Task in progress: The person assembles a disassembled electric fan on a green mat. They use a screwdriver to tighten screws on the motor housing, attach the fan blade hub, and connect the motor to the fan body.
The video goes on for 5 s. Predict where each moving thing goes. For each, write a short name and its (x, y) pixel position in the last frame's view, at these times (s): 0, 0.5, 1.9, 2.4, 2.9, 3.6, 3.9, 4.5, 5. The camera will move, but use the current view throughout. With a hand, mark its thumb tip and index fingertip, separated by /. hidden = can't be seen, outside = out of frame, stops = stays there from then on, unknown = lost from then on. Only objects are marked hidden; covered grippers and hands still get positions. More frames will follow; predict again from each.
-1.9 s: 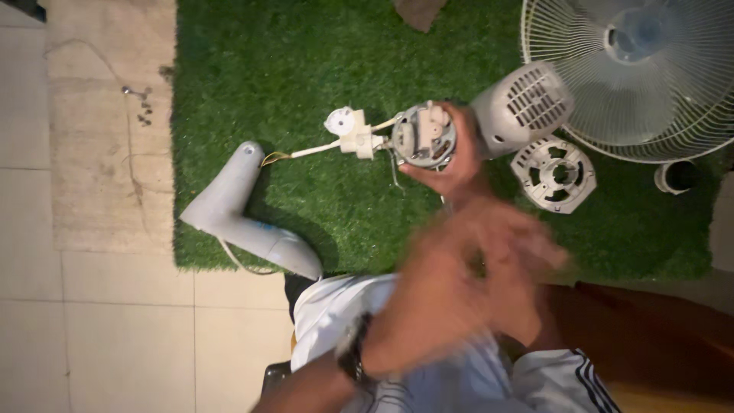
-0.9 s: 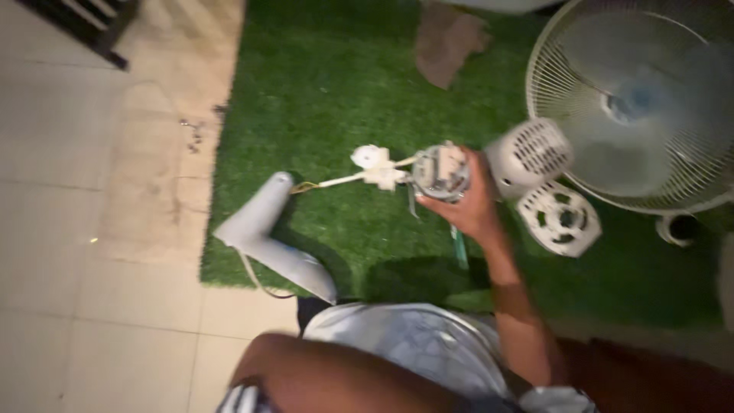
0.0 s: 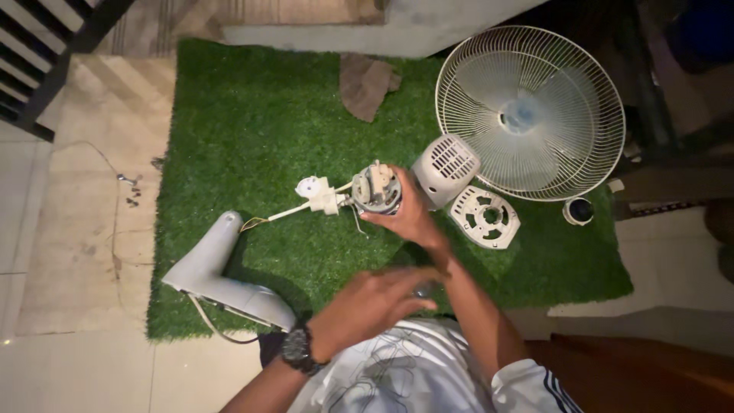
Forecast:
green-handled screwdriver: (420, 291) (368, 179) (370, 164) (375, 175) (370, 166) (371, 180) (373, 177) (370, 172) (369, 180)
left hand: (428, 310)/(432, 280) (386, 196)/(378, 156) (383, 184)/(375, 120) (382, 177)/(386, 147) (378, 182)/(380, 146) (385, 185)/(380, 156) (384, 184)/(376, 154) (378, 187)/(374, 138) (375, 192)/(382, 159)

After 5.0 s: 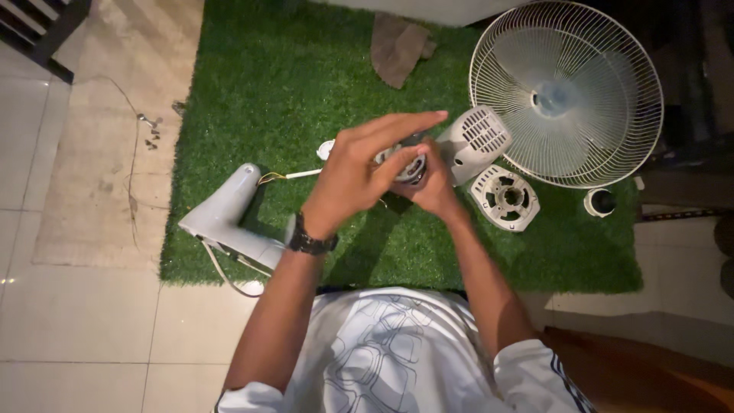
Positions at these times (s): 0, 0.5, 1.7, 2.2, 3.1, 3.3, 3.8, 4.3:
green-handled screwdriver: (411, 141) (401, 134) (402, 152) (401, 150) (403, 134) (414, 143) (414, 148) (409, 159)
left hand: (420, 152)/(433, 117) (414, 143)/(416, 97) (415, 157)/(419, 114) (416, 149)/(425, 108) (413, 150)/(418, 109) (414, 153)/(413, 110) (416, 159)/(417, 116) (384, 177)/(383, 142)
right hand: (386, 185)/(407, 143) (381, 189)/(404, 141) (383, 190)/(400, 142) (390, 186)/(408, 149) (383, 191)/(404, 143) (384, 187)/(399, 152) stops

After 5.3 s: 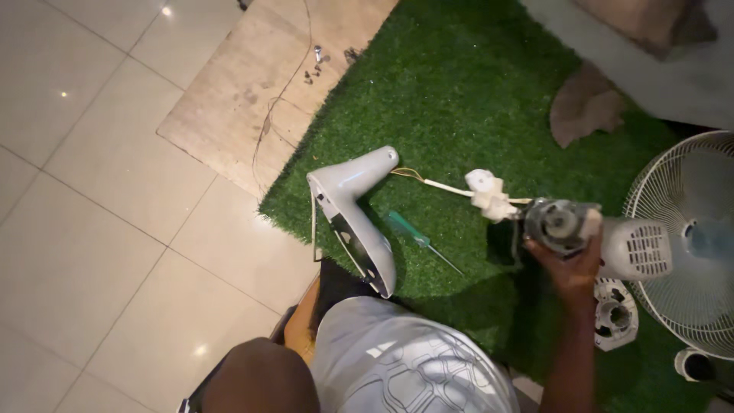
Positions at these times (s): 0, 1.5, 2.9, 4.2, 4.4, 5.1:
fan motor with white gearbox: (560, 226) (598, 231) (548, 217) (532, 227) stops
small metal screw: hidden hidden (547, 157) (551, 197) stops
left hand: (531, 330)/(544, 311) (328, 86)/(324, 88) (540, 158)/(547, 149) (542, 192)/(552, 192) (545, 192)/(553, 191) (540, 197)/(548, 195)
right hand: (532, 246)/(575, 211) (560, 250)/(581, 227) (524, 235)/(590, 204) (506, 251)/(567, 208) (515, 251)/(570, 206) (517, 253)/(563, 206)

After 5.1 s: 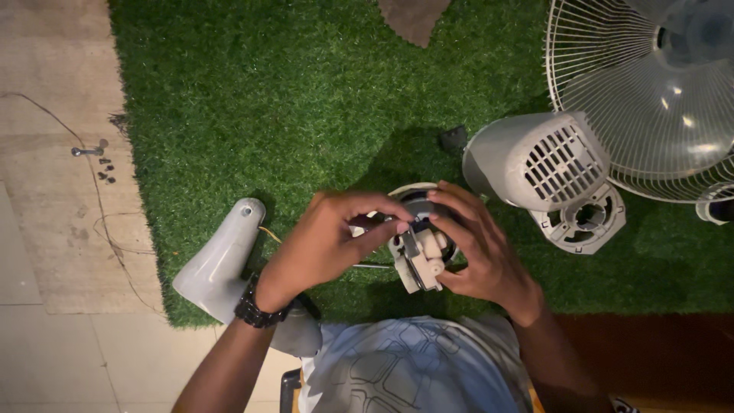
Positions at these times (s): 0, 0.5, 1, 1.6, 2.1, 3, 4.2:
fan motor with white gearbox: (421, 240) (420, 241) (419, 242) (422, 243) (422, 244) (424, 239) (418, 201)
left hand: (395, 229)/(406, 215) (401, 217)/(410, 214) (406, 214)/(402, 204) (406, 221)/(420, 212) (411, 226)/(414, 218) (403, 211)/(430, 197) (442, 236)/(406, 154)
right hand: (426, 263)/(433, 216) (424, 264)/(432, 213) (423, 265)/(432, 214) (425, 267)/(433, 210) (427, 265)/(434, 212) (433, 257)/(435, 203) (369, 360)/(355, 326)

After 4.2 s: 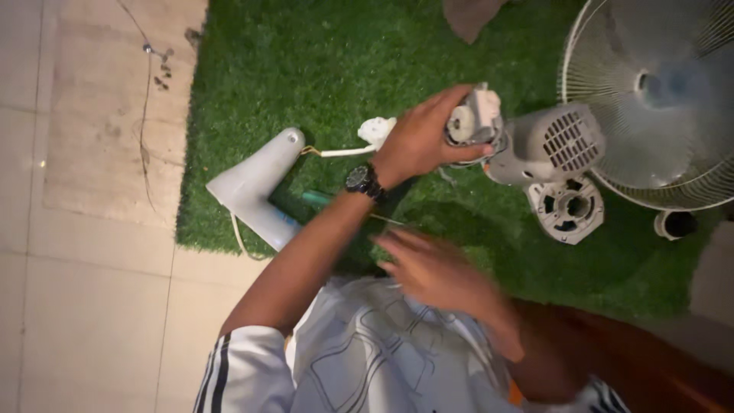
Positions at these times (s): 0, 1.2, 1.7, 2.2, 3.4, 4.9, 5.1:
fan motor with white gearbox: (473, 124) (470, 138) (467, 136) (466, 139) (476, 142) (504, 193) (505, 195)
green-handled screwdriver: (333, 204) (620, 86) (590, 84) (585, 91) (561, 133) (568, 261) (566, 263)
left hand: (488, 155)/(471, 84) (472, 173)/(474, 107) (471, 172)/(472, 104) (469, 176)/(472, 107) (473, 184)/(484, 101) (500, 204)/(520, 183) (500, 202)/(525, 177)
right hand: (392, 272)/(383, 241) (733, 47)/(657, 48) (679, 60)/(597, 59) (661, 73)/(584, 72) (607, 152)/(617, 117) (578, 278)/(582, 266) (574, 280)/(585, 265)

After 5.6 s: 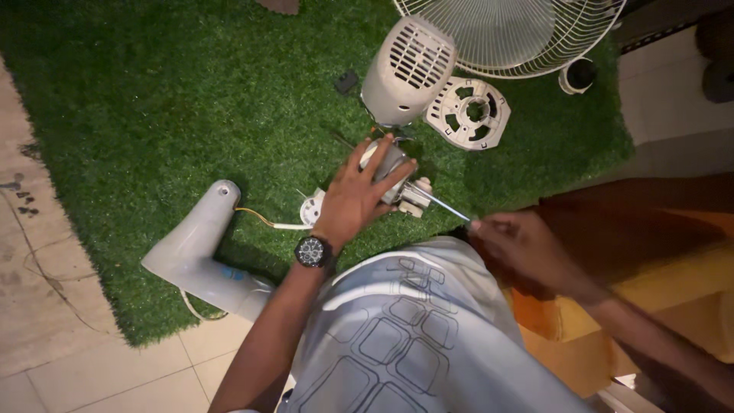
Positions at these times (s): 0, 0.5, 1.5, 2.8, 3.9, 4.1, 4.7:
right hand: (478, 226)/(478, 232) (473, 226)/(472, 228) (464, 229)/(464, 227) (479, 233)/(481, 215) (466, 222)/(466, 221) (474, 225)/(474, 220) (470, 234)/(474, 210)

